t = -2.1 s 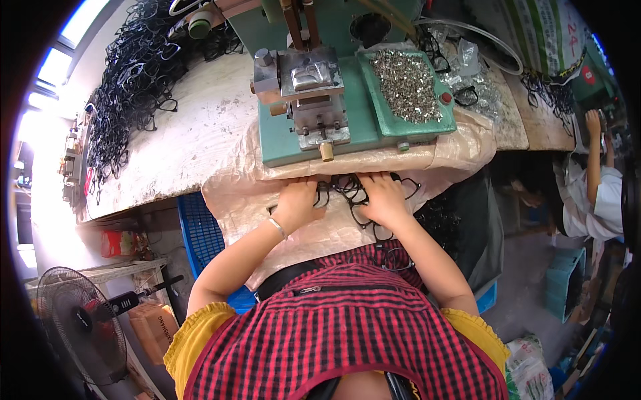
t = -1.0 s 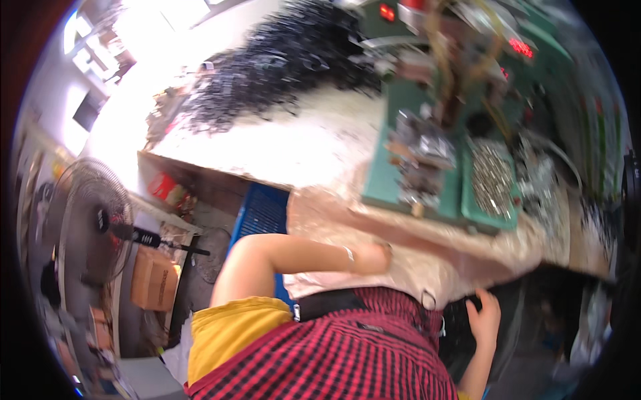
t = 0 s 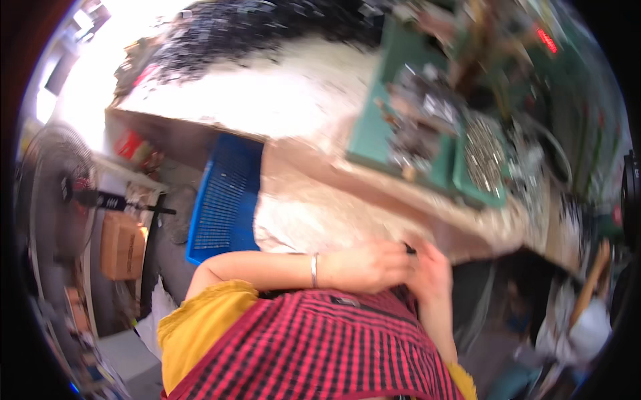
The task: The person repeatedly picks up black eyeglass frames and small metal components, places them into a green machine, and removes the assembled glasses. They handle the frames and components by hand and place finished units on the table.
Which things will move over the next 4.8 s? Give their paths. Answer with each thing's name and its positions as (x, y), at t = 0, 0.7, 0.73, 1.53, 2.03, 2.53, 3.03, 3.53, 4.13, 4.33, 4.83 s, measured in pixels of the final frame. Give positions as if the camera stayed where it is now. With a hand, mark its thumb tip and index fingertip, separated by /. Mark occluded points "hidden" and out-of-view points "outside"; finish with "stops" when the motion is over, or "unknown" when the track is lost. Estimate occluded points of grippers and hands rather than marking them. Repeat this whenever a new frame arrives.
large pile of black eyeglass frames: (260, 25) (260, 25) (260, 25) (275, 30) (302, 14) (349, 26) (265, 37) (281, 14) (297, 23) stops
black eyeglass frame: (410, 251) (410, 234) stops
left hand: (389, 280)/(409, 271) (189, 77)/(179, 72) (188, 69)/(176, 67) (206, 15)/(209, 25) (240, 9)/outside outside (173, 73)/(172, 67) (245, 28)/(242, 32) (165, 60)/(157, 64) (196, 34)/(197, 33) (194, 37)/(201, 40)
right hand: (432, 237)/(419, 231) (397, 65)/(381, 52) (369, 41)/(353, 32) outside outside outside (195, 142)/(185, 127) (266, 46)/(260, 45) (246, 82)/(239, 78) (238, 79)/(231, 76) (201, 129)/(193, 122)

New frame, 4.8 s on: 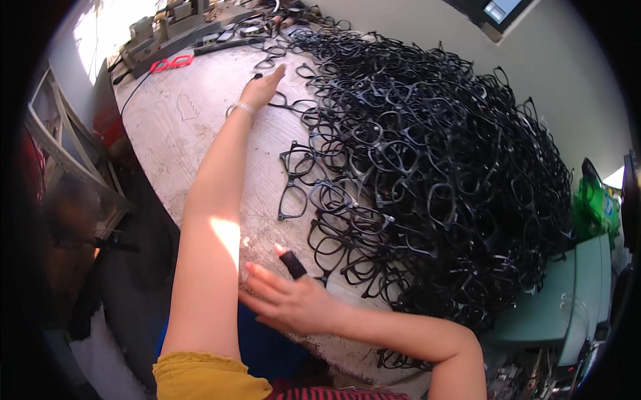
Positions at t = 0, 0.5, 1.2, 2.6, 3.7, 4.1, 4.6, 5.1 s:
black eyeglass frame: hidden hidden hidden hidden hidden (434, 317) (427, 367) outside
left hand: (282, 68)/(285, 74) (299, 118)/(289, 113) (436, 311)/(444, 307) outside (455, 344)/(455, 344) (459, 347)/(464, 340) (476, 375)/(470, 381) outside
right hand: (262, 316)/(246, 293) (369, 293)/(369, 285) outside (494, 388)/(495, 387) (490, 387)/(494, 384) outside (497, 396)/(507, 386) (487, 389)/(493, 386)

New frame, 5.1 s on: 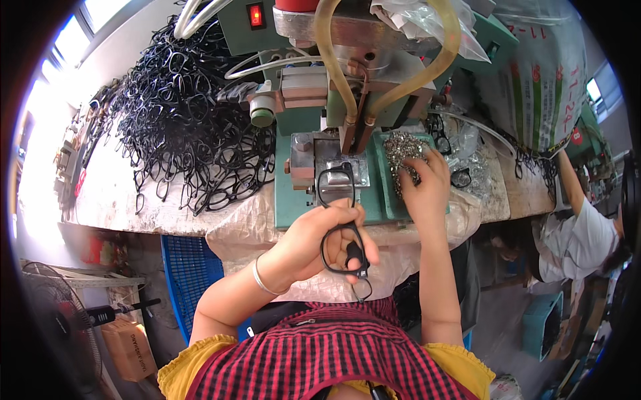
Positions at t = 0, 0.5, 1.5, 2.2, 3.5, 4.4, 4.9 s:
black eyeglass frame: (340, 220) (343, 223) (274, 256) stops
black eyeglass frame: hidden hidden hidden (244, 123) (286, 254) stops
black eyeglass frame: hidden hidden hidden hidden hidden (237, 184) (314, 213)
left hand: (351, 206)/(358, 218) (338, 208)/(361, 226) (196, 160)/(193, 174) (248, 133)/(246, 125) (199, 135)/(197, 131) (226, 174)/(231, 170) (321, 219)/(324, 213)
right hand: (406, 171)/(409, 163) (398, 160)/(402, 154) (423, 202)/(423, 193) (354, 163)/(370, 144) (415, 151)/(414, 143) (356, 164)/(371, 142) (374, 179)/(378, 155)

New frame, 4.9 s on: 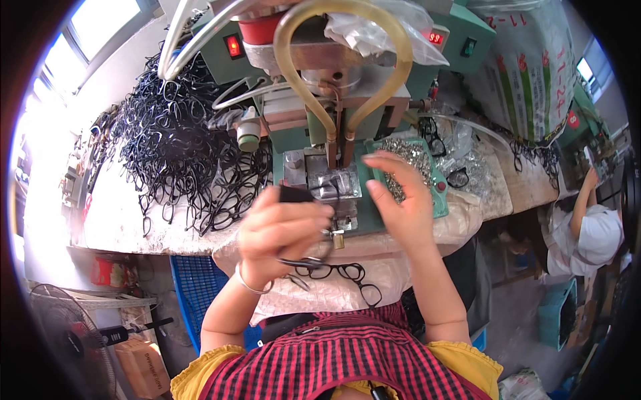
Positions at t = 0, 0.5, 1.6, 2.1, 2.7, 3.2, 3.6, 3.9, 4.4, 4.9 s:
black eyeglass frame: (316, 225) (343, 227) (328, 282) stops
black eyeglass frame: hidden hidden (220, 186) (219, 190) (339, 229) stops
black eyeglass frame: hidden hidden hidden hidden hidden hidden (245, 162) (218, 189) (235, 203) (275, 198)
left hand: (318, 231)/(320, 225) (340, 240)/(347, 232) (206, 185)/(209, 184) (212, 186)/(219, 179) (335, 242)/(346, 232) (232, 201)/(228, 193) (266, 166)/(260, 166) (204, 175)/(219, 166) (221, 201)/(227, 200) (266, 208)/(272, 200)
right hand: (371, 189)/(373, 165) (393, 174)/(394, 168) (394, 190)/(388, 183) (344, 175)/(357, 147) (406, 183)/(409, 179) (430, 176)/(429, 172) (415, 179)/(416, 175) (427, 211)/(428, 203) (353, 172)/(362, 157) (361, 185)/(367, 157)

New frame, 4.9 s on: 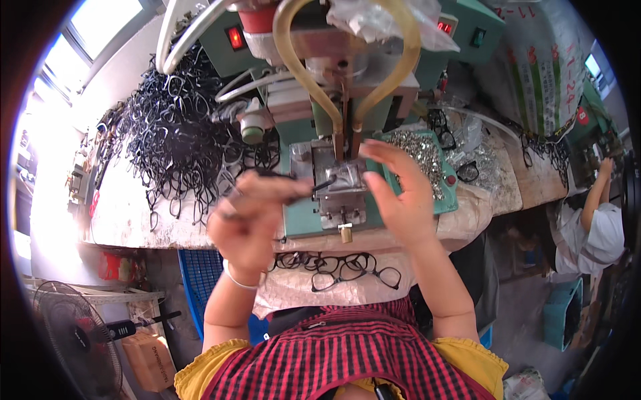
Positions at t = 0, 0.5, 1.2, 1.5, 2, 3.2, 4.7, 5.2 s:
black eyeglass frame: (280, 192) (342, 234) (343, 227) (339, 234) (339, 234) (339, 234) hidden hidden
black eyeglass frame: hidden hidden hidden hidden (272, 207) (249, 136) (346, 226) (346, 226)
left hand: (273, 201)/(279, 193) (340, 239)/(357, 227) (339, 241)/(352, 230) (197, 209)/(186, 202) (271, 203)/(275, 198) (242, 149)/(245, 135) (190, 161)/(198, 161) (237, 189)/(231, 186)
right hand: (371, 178)/(377, 150) (429, 184)/(432, 179) (452, 176)/(447, 173) (430, 176)/(431, 171) (444, 201)/(446, 194) (352, 166)/(366, 141) (440, 174)/(442, 170) (376, 169)/(379, 156)

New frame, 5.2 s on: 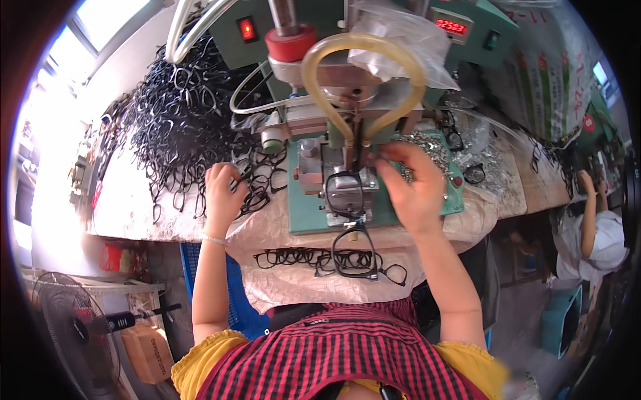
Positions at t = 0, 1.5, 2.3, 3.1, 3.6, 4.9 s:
black eyeglass frame: (243, 185) (253, 143) (357, 226) (352, 224) stops
black eyeglass frame: hidden hidden hidden (184, 171) (255, 187) (374, 221)
left hand: (240, 185)/(235, 181) (265, 162)/(261, 148) (345, 252)/(348, 237) (194, 156)/(191, 164) (239, 165)/(254, 165) (188, 199)/(180, 193)
right hand: (382, 168)/(385, 155) (361, 173)/(382, 134) (450, 165)/(447, 161) (445, 188)/(447, 181) (367, 166)/(378, 142) (435, 166)/(436, 162)

